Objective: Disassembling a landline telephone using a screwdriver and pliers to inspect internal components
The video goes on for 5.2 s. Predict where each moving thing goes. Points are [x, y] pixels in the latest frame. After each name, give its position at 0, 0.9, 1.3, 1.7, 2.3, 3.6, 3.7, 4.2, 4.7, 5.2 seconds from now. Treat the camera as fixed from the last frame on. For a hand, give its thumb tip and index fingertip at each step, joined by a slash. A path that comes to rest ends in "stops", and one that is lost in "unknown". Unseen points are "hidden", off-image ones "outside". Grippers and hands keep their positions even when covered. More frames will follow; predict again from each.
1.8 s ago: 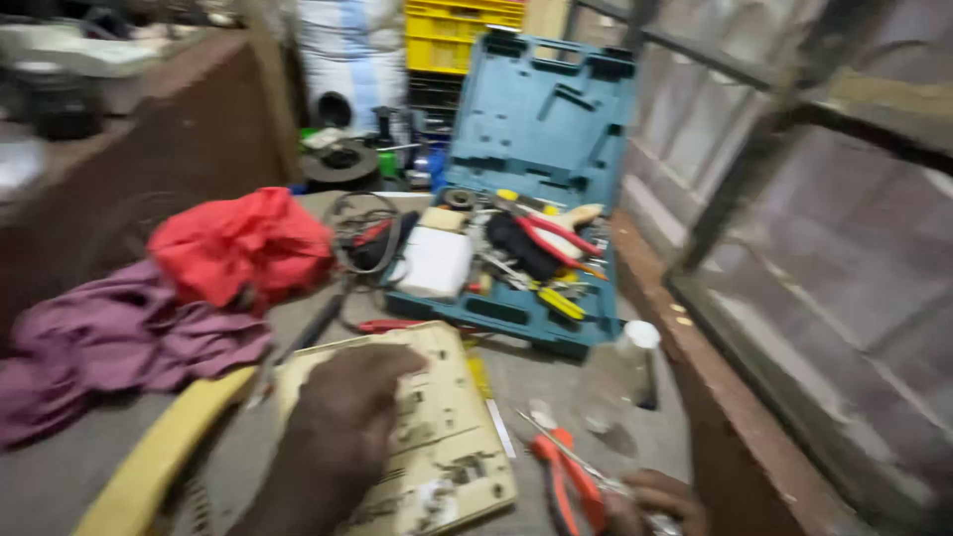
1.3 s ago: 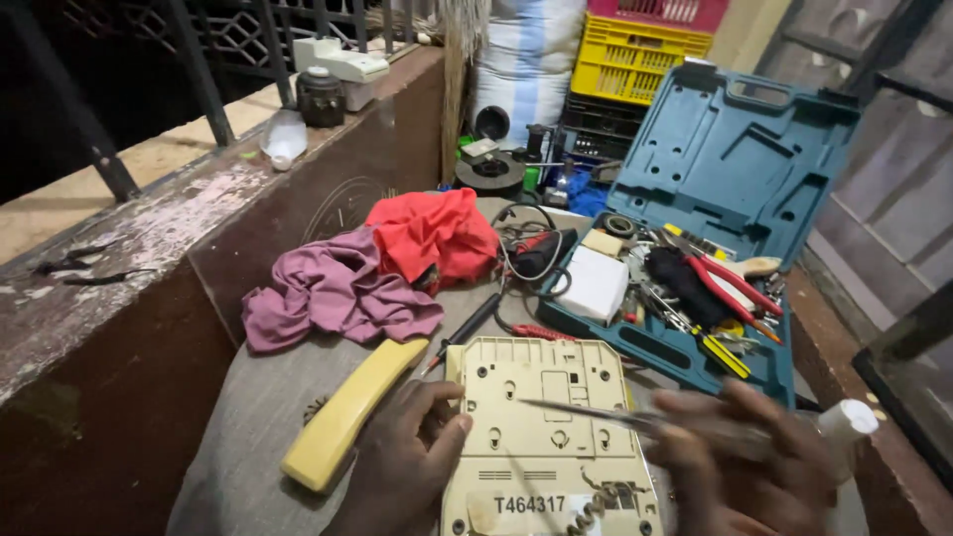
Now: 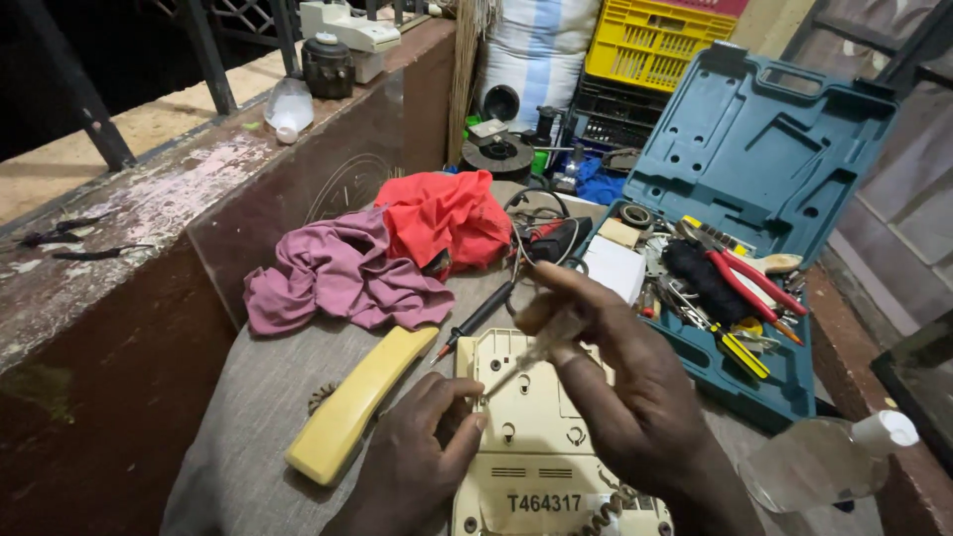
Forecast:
clear-handled screwdriver: [533, 354] [583, 392] [599, 414] [599, 447] [587, 403] [570, 381] [555, 372] [506, 341] [493, 350] [515, 372]
right hand: [561, 345]/[536, 267] [618, 385]/[644, 366] [654, 410]/[673, 417] [658, 452]/[672, 463] [630, 409]/[662, 388] [611, 375]/[629, 335] [606, 361]/[610, 298] [507, 305]/[505, 217] [487, 328]/[471, 283] [566, 373]/[544, 388]

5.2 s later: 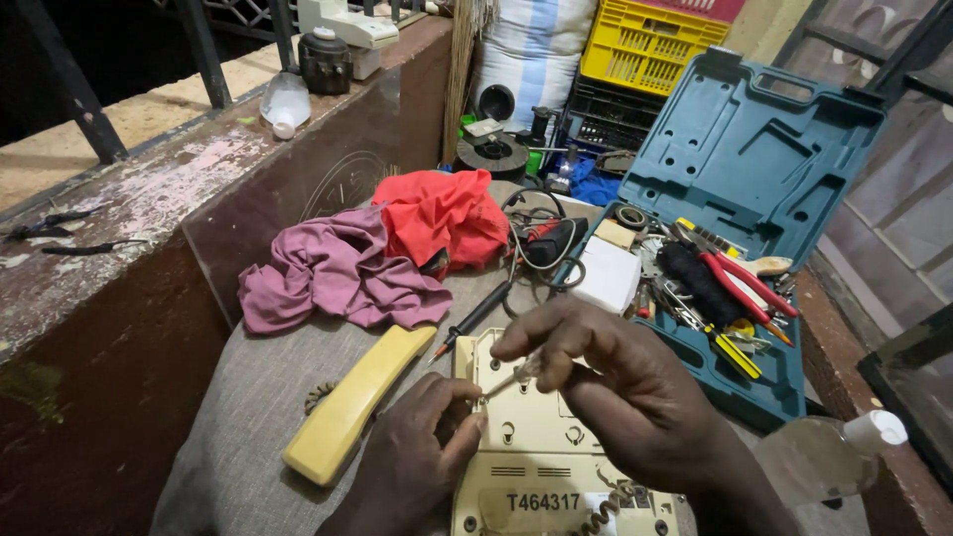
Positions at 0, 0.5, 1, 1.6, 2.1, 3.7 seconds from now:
clear-handled screwdriver: [521, 374] [538, 381] [580, 406] [572, 451] [580, 451] [532, 498]
right hand: [570, 375]/[551, 390] [590, 405]/[526, 380] [622, 403]/[632, 381] [561, 473]/[596, 446] [590, 467]/[613, 457] outside/[549, 492]

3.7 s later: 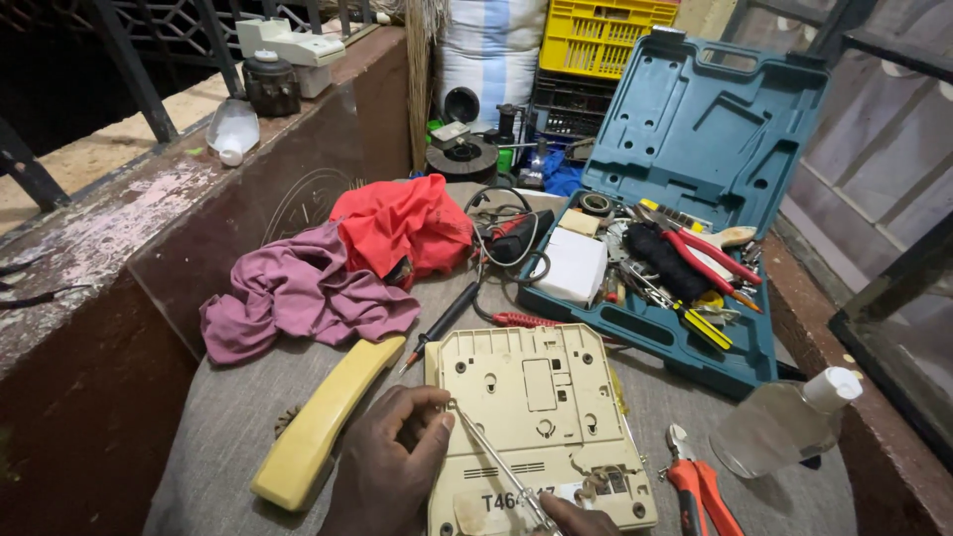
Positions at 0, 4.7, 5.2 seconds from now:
left hand: [445, 422]/[448, 402] [495, 344]/[480, 329] [487, 333]/[475, 350]

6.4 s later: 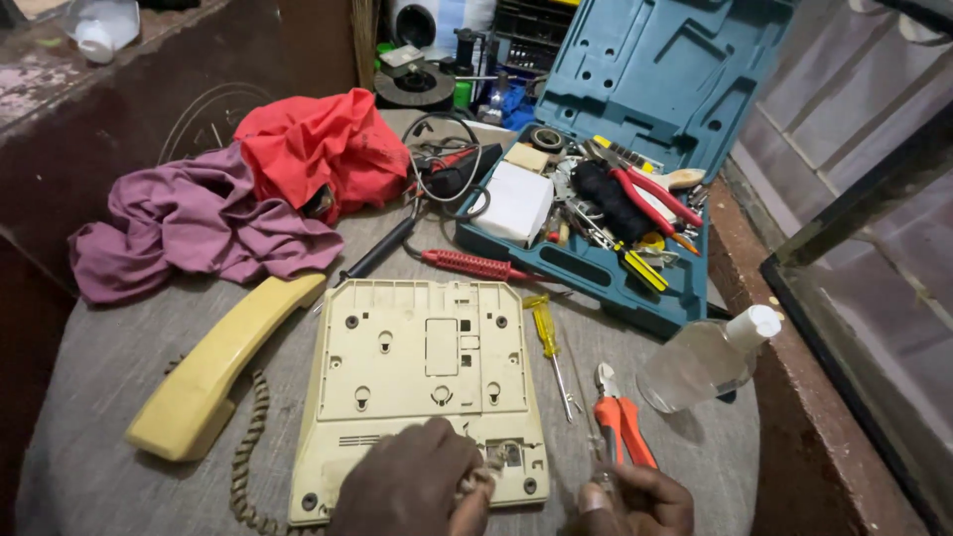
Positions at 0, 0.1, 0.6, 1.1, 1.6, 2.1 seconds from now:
clear-handled screwdriver: [597, 450] [610, 438] [613, 477] [617, 515] [652, 472] [642, 461]
coiled telephone cord: [243, 469] [244, 466] [246, 443] [242, 440] [230, 455] [227, 456]
left hand: [481, 493]/[473, 474] [494, 522]/[489, 486] [515, 500]/[456, 489] [486, 506]/[467, 532] [470, 519]/[489, 523] [493, 509]/[498, 526]

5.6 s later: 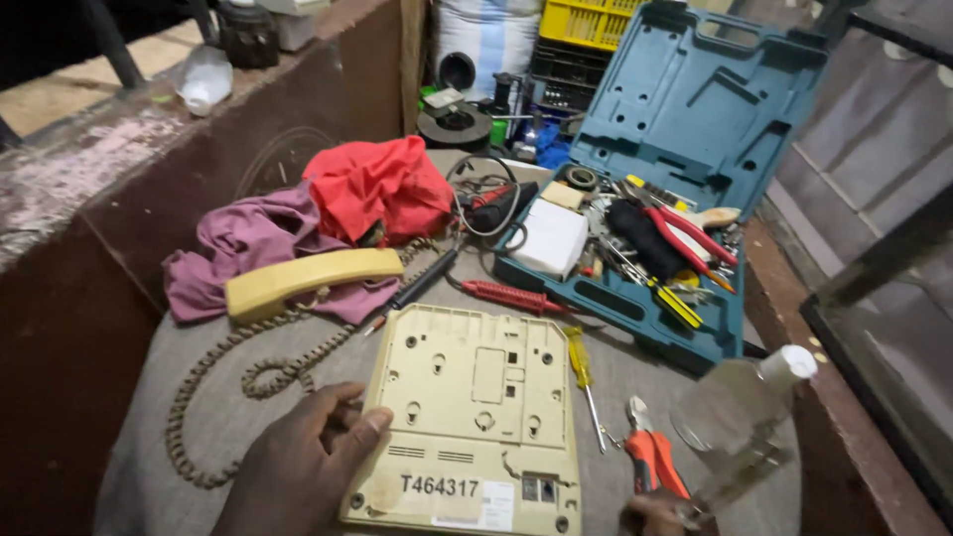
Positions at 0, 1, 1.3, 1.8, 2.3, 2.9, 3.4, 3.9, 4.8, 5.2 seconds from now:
clear-handled screwdriver: [703, 506] [636, 476] [639, 471] [644, 472] [642, 474] [642, 474] [635, 472] [630, 465] [632, 460] [638, 475]
left hand: [375, 416]/[362, 393] [421, 381]/[410, 337] [421, 386]/[388, 323] [409, 401]/[387, 318] [397, 422]/[386, 303] [395, 427]/[384, 306] [394, 430]/[384, 309] [398, 412]/[381, 320] [406, 376]/[387, 322] [387, 357]/[380, 320]
right hand: [624, 504]/[626, 519] [618, 478]/[591, 504] [621, 478]/[605, 465] [625, 476]/[595, 502] [622, 482]/[622, 456] [622, 477]/[606, 459] [617, 478]/[598, 462] [613, 472]/[595, 457] [622, 482]/[644, 441] [629, 489]/[617, 465]

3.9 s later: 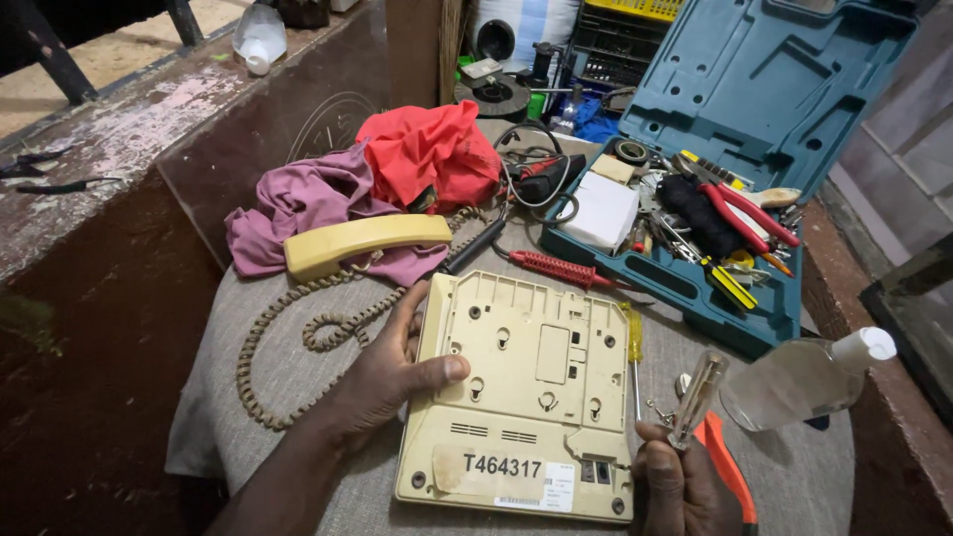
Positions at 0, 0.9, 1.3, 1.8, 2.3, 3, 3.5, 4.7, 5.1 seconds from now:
clear-handled screwdriver: [681, 436] [684, 431] [684, 449] [695, 454] [692, 454] [686, 454] [693, 458] [682, 470] [688, 466]
left hand: [462, 367]/[434, 281] [465, 334]/[440, 284] [447, 315]/[432, 283] [449, 318]/[437, 286] [447, 319]/[439, 286] [449, 319]/[435, 285] [446, 329]/[430, 285] [439, 356]/[425, 270] [433, 355]/[424, 270]
right hand: [663, 441]/[643, 427] [674, 452]/[696, 414] [676, 460]/[661, 438] [685, 456]/[668, 435] [686, 458]/[666, 443] [681, 462]/[658, 445] [688, 469]/[659, 452] [658, 460]/[684, 492] [669, 473]/[668, 462]

